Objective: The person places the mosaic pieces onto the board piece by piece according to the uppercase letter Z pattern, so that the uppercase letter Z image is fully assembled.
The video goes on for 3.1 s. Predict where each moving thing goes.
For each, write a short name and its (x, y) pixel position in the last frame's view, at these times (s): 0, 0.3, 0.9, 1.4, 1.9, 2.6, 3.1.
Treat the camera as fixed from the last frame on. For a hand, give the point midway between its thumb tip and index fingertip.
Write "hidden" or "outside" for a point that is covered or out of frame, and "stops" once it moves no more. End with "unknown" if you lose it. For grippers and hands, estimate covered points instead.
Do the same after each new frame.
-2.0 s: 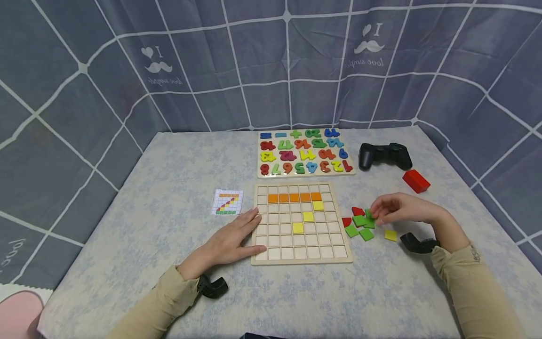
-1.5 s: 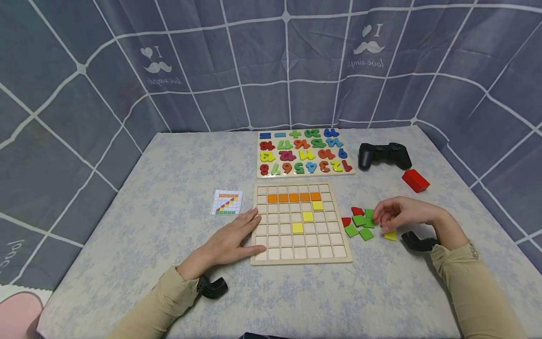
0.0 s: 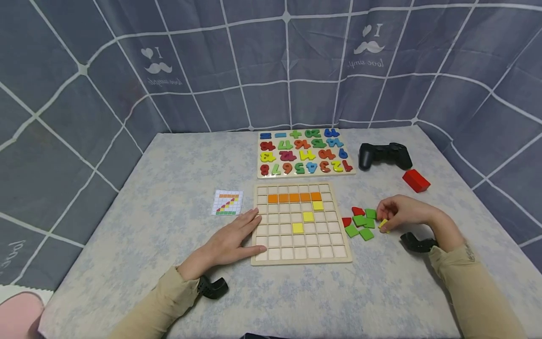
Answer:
yellow square tile: (384, 224) (358, 223) (288, 238) stops
right hand: (378, 227) (355, 226) (287, 236) (290, 234) (324, 206) (347, 202) (354, 205)

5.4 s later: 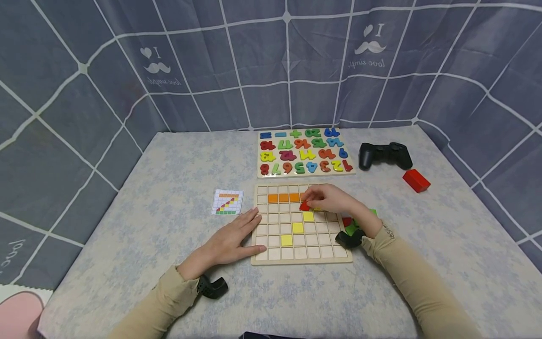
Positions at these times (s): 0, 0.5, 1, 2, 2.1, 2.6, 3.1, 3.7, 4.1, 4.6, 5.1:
red quarter-circle tile: hidden hidden (356, 212) (356, 212) (356, 212) (356, 212) (357, 212) (351, 209) (326, 198) (298, 214) (297, 216)
right hand: (302, 202) (304, 204) (323, 201) (351, 207) (351, 207) (351, 209) (351, 210) (348, 210) (321, 202) (294, 211) (294, 215)

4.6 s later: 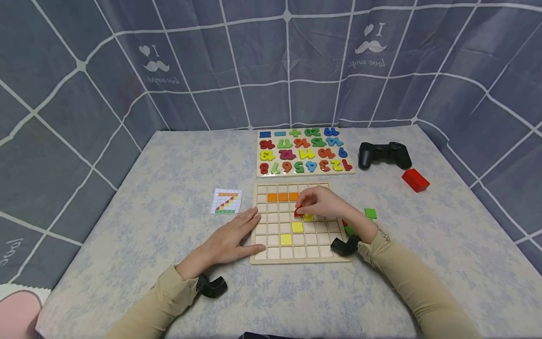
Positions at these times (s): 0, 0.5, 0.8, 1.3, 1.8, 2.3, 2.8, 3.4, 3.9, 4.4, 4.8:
red quarter-circle tile: (346, 221) (346, 221) (346, 221) (346, 221) (346, 221) (345, 221) (345, 220) (345, 209) stops
right hand: (294, 211) (294, 214) (309, 213) (333, 213) (341, 213) (343, 217) (342, 219) (341, 209) stops

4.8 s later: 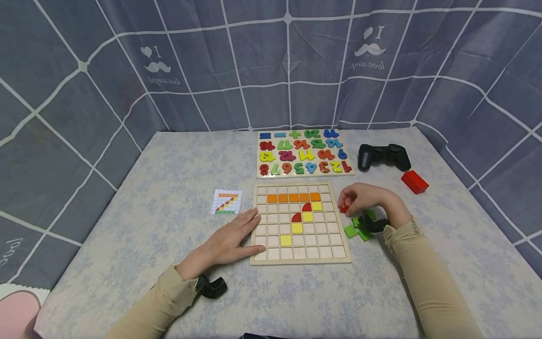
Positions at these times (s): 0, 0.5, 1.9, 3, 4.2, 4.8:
red quarter-circle tile: (344, 209) (307, 210) (286, 229) stops
right hand: (341, 212) (303, 210) (321, 208) (354, 214) (353, 221) (352, 221)

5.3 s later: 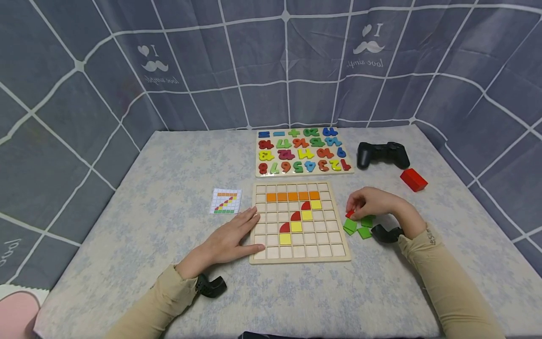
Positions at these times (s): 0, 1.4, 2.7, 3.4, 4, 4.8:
red quarter-circle tile: (350, 214) (272, 241) stops
green square tile: (349, 231) (349, 231) (349, 231) (349, 231) (348, 227) (342, 222)
right hand: (349, 216) (270, 237) (333, 216) (339, 221) stops

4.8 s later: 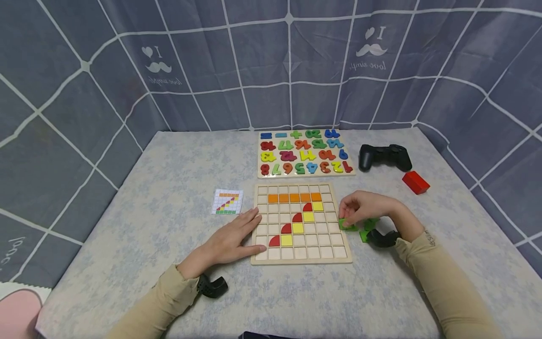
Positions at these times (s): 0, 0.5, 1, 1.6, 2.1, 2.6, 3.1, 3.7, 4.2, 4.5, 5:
green square tile: (344, 223) (288, 246) (274, 253) stops
green square tile: (351, 227) (351, 227) (351, 227) (351, 227) (351, 227) (351, 225) (351, 225) (338, 223) (300, 243) (288, 251) (287, 253)
right hand: (340, 224) (287, 244) (272, 252) (311, 242) (337, 225) (346, 222) (350, 225) (338, 224) (299, 242) (288, 250) (296, 243)

